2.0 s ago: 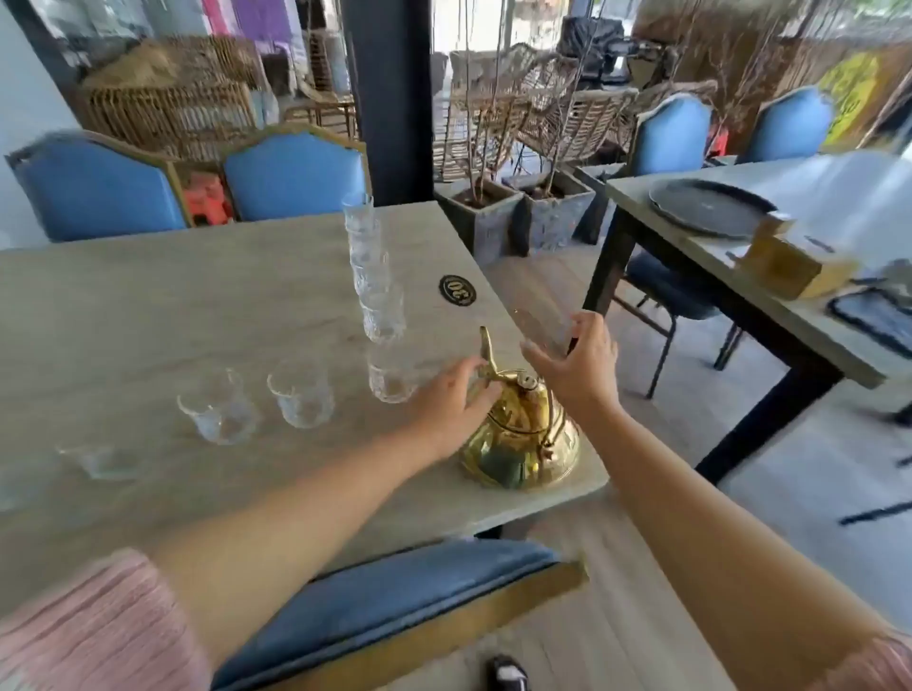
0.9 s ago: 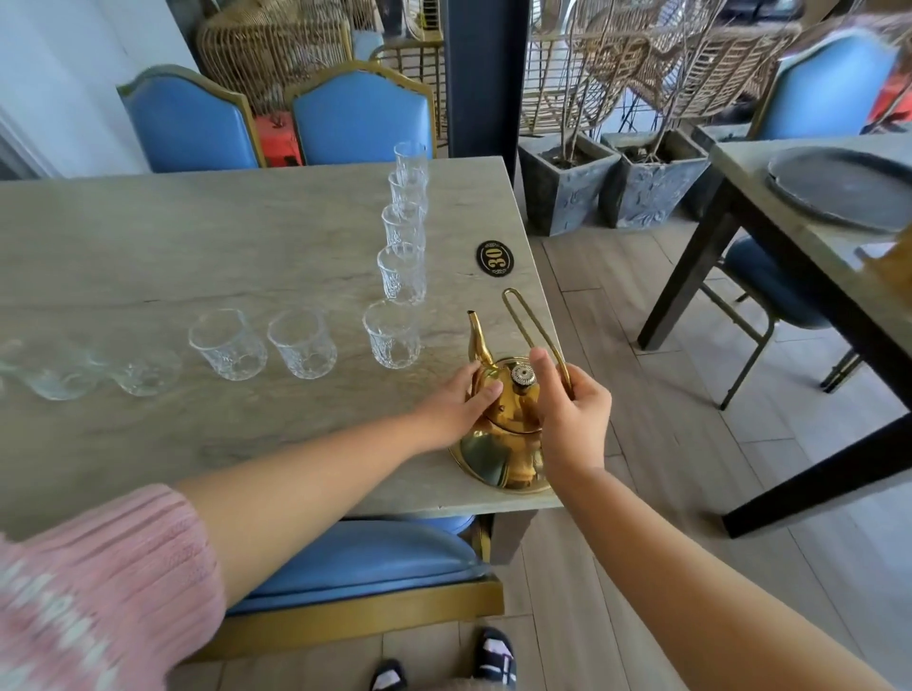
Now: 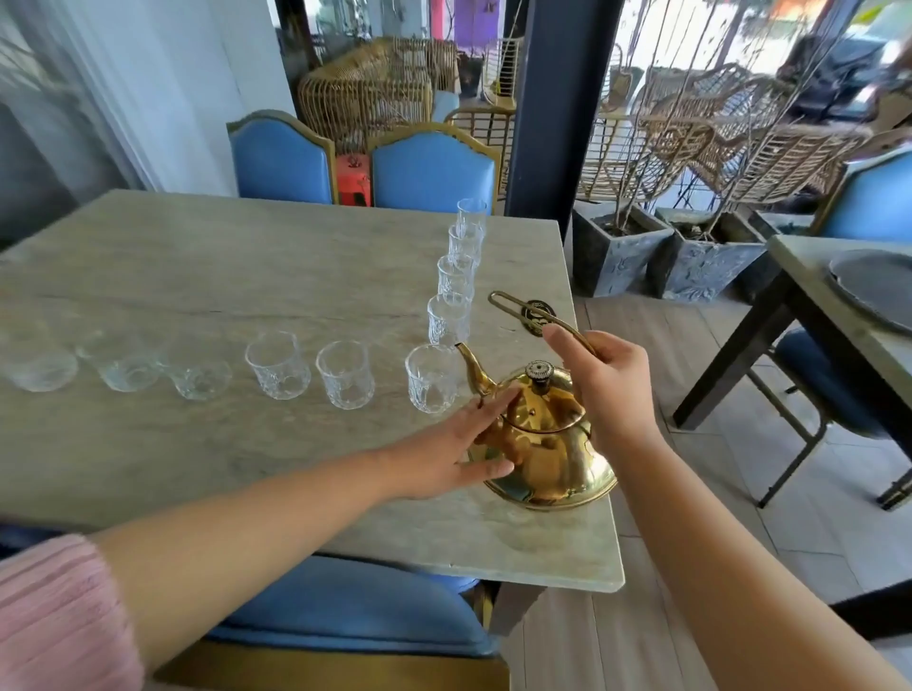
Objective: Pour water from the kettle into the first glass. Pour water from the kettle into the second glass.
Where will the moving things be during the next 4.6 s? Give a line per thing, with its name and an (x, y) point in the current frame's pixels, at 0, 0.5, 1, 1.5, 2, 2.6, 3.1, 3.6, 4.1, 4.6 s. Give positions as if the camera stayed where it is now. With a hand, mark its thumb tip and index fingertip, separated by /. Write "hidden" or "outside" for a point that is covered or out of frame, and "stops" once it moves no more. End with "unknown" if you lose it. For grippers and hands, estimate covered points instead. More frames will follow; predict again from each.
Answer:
golden kettle: (544, 439) (518, 418) (509, 411) (510, 411) (508, 406) (510, 406) (518, 433) (464, 456) (290, 456) (280, 440)
left hand: (516, 466)/(522, 381) (506, 447)/(498, 369) (493, 417)/(489, 362) (491, 409)/(491, 362) (489, 404)/(489, 357) (491, 404)/(492, 359) (502, 429)/(506, 380) (455, 465)/(470, 392) (289, 454)/(360, 385) (286, 433)/(331, 380)
right hand: (542, 327)/(563, 373) (492, 303)/(516, 339) (477, 295)/(484, 324) (471, 292)/(478, 322) (465, 287)/(473, 315) (470, 288)/(477, 314) (525, 326)/(557, 364) (487, 320)/(514, 364) (361, 314)/(348, 350) (327, 314)/(322, 341)

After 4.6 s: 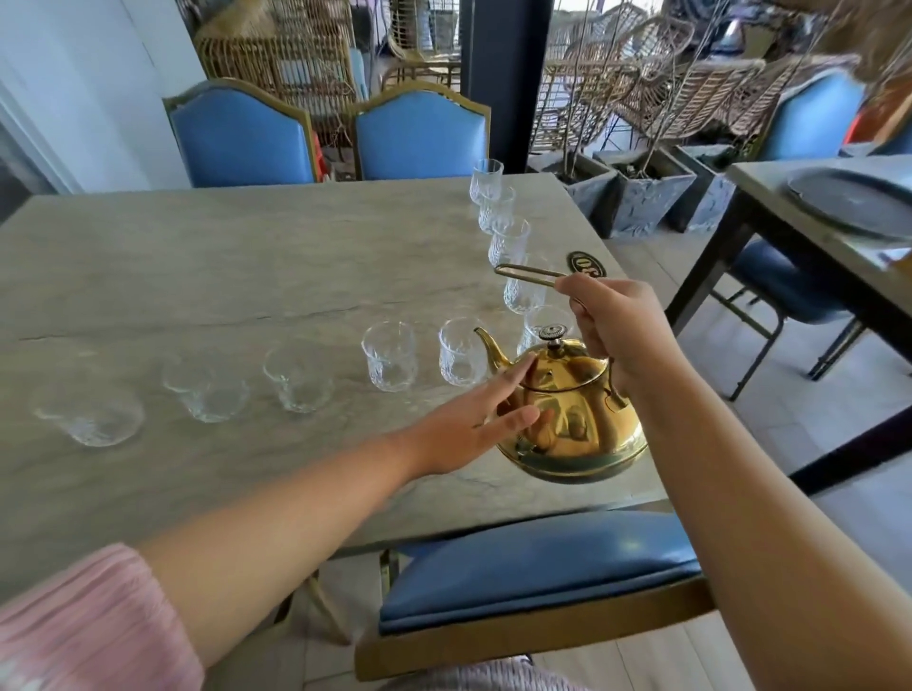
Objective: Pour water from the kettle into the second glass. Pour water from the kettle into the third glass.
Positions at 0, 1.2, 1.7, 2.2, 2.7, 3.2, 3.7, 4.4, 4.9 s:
golden kettle: (569, 410) (555, 402) (555, 401) (553, 406) (542, 411) (560, 419) (511, 427) (417, 433) (412, 424)
left hand: (538, 407)/(537, 350) (521, 390)/(521, 346) (519, 387)/(520, 344) (519, 393)/(521, 350) (517, 396)/(520, 345) (542, 410)/(537, 346) (478, 418)/(479, 353) (378, 412)/(409, 361) (379, 401)/(405, 353)
right hand: (556, 283)/(572, 309) (524, 273)/(539, 299) (523, 271)/(537, 296) (529, 274)/(541, 300) (542, 282)/(557, 311) (576, 286)/(595, 319) (513, 278)/(536, 309) (414, 300)/(421, 319) (400, 288)/(406, 308)

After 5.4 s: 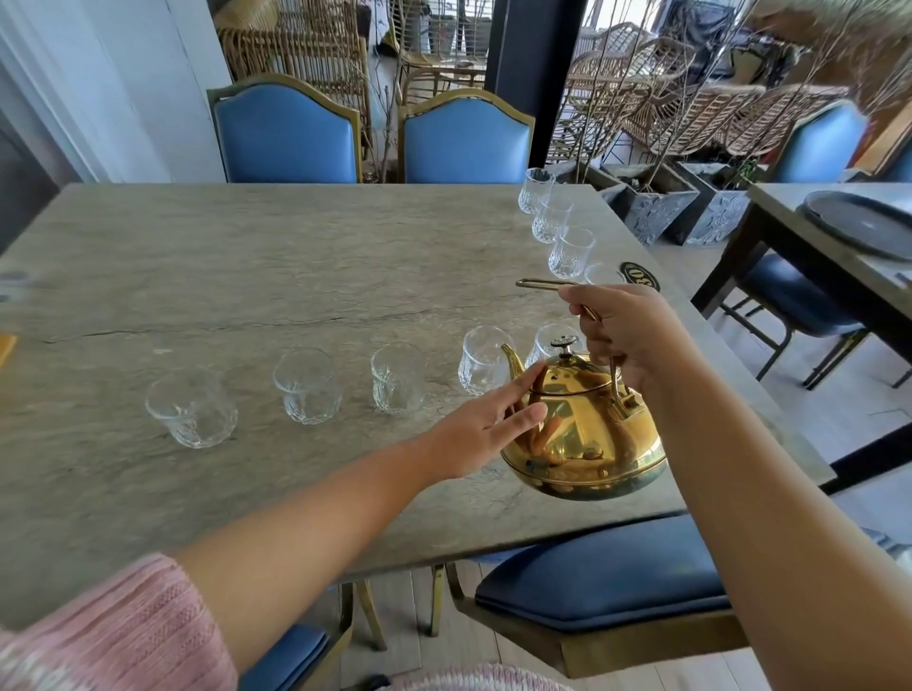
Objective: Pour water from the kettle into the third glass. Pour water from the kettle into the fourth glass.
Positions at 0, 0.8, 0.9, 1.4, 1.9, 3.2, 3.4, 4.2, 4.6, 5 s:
golden kettle: (581, 426) (585, 427) (586, 428) (585, 431) (561, 438) (465, 466) (454, 463) (450, 458) (454, 457) (456, 454)
left hand: (555, 400)/(552, 358) (553, 401)/(550, 358) (553, 402)/(550, 359) (553, 405)/(547, 364) (537, 412)/(541, 364) (435, 453)/(447, 385) (421, 447)/(439, 386) (416, 434)/(428, 383) (420, 430)/(430, 379) (421, 425)/(431, 376)
right hand: (561, 293)/(575, 312) (558, 290)/(571, 310) (558, 290)/(569, 309) (559, 292)/(572, 315) (574, 307)/(588, 333) (457, 327)/(470, 351) (435, 320)/(442, 344) (412, 307)/(421, 334) stops

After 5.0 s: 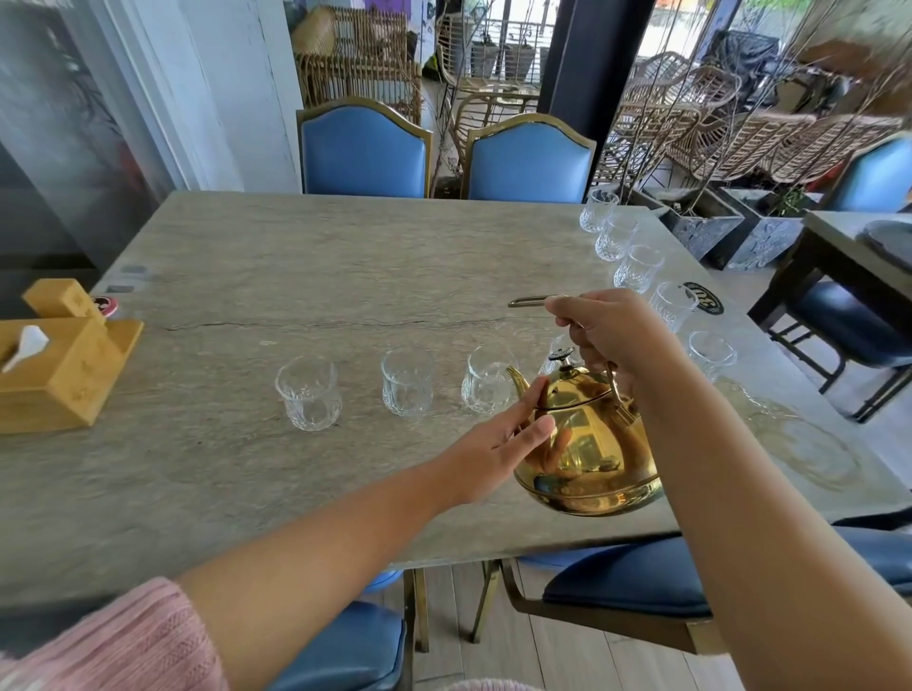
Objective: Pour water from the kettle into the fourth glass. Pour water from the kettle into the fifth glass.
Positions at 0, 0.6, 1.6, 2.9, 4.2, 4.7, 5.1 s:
golden kettle: (584, 442) (587, 442) (575, 465) (458, 449) (437, 444) stops
left hand: (554, 414)/(548, 373) (554, 413)/(550, 373) (552, 444)/(554, 386) (418, 420)/(439, 371) (392, 409)/(421, 368) stops
right hand: (549, 302)/(559, 326) (550, 303)/(560, 327) (597, 342)/(617, 375) (444, 322)/(444, 337) (422, 308)/(416, 323) stops

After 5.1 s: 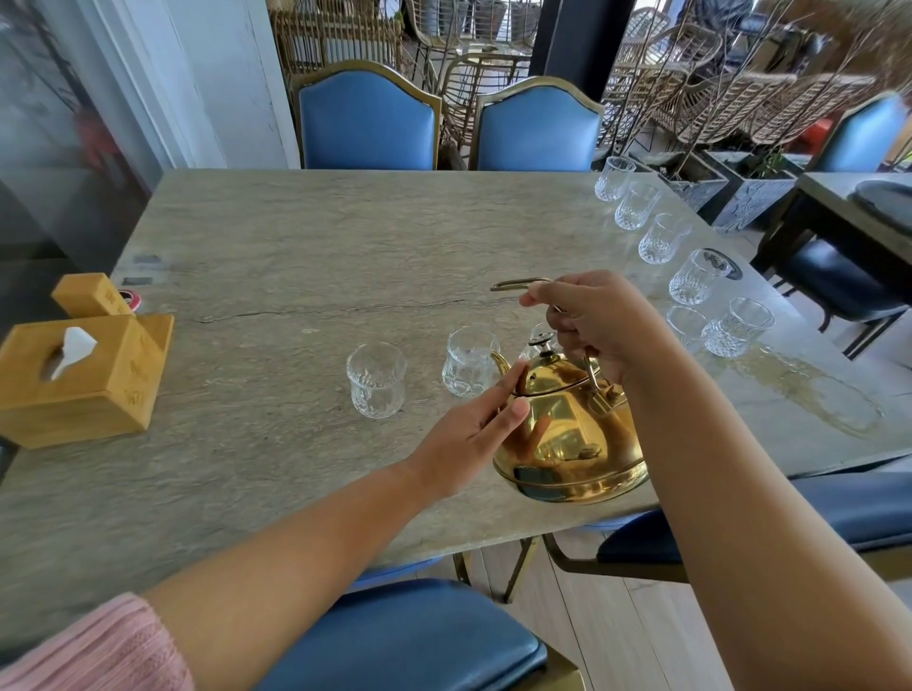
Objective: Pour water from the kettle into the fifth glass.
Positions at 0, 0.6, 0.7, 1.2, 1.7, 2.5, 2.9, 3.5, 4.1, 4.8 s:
golden kettle: (567, 427) (561, 447) (559, 450) (486, 461) (459, 455) (461, 446) (459, 443) (457, 438) (460, 441) (515, 481)
left hand: (528, 393)/(529, 351) (537, 424)/(538, 366) (533, 431)/(535, 367) (445, 440)/(461, 382) (420, 436)/(431, 383) (422, 433)/(425, 381) (417, 433)/(421, 379) (415, 429)/(419, 374) (415, 435)/(422, 378) (491, 466)/(494, 400)
right hand: (533, 289)/(523, 307) (577, 323)/(597, 354) (581, 323)/(604, 358) (488, 323)/(502, 356) (419, 321)/(418, 344) (401, 306)/(396, 331) (398, 304)/(394, 329) (393, 300)/(390, 325) (398, 301)/(393, 326) (534, 338)/(562, 383)

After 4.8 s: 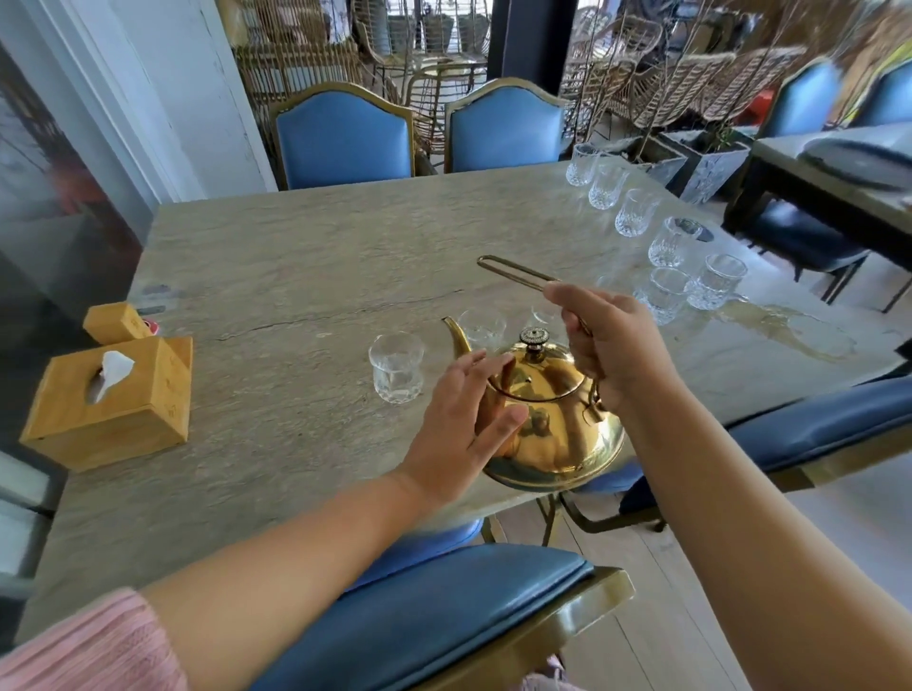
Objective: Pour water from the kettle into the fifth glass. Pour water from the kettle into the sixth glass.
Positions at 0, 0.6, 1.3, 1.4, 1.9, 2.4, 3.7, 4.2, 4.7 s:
golden kettle: (546, 413) (754, 382) outside outside outside outside (760, 126) (690, 116) (662, 102)
left hand: (524, 402)/(515, 355) (746, 354)/(705, 310) outside/(905, 239) outside outside outside (747, 132)/(729, 121) (680, 124)/(657, 116) (654, 113)/(636, 103)
right hand: (545, 288)/(575, 319) (795, 240)/(841, 288) outside outside outside outside (751, 86)/(764, 94) (675, 77)/(692, 81) (642, 70)/(657, 67)

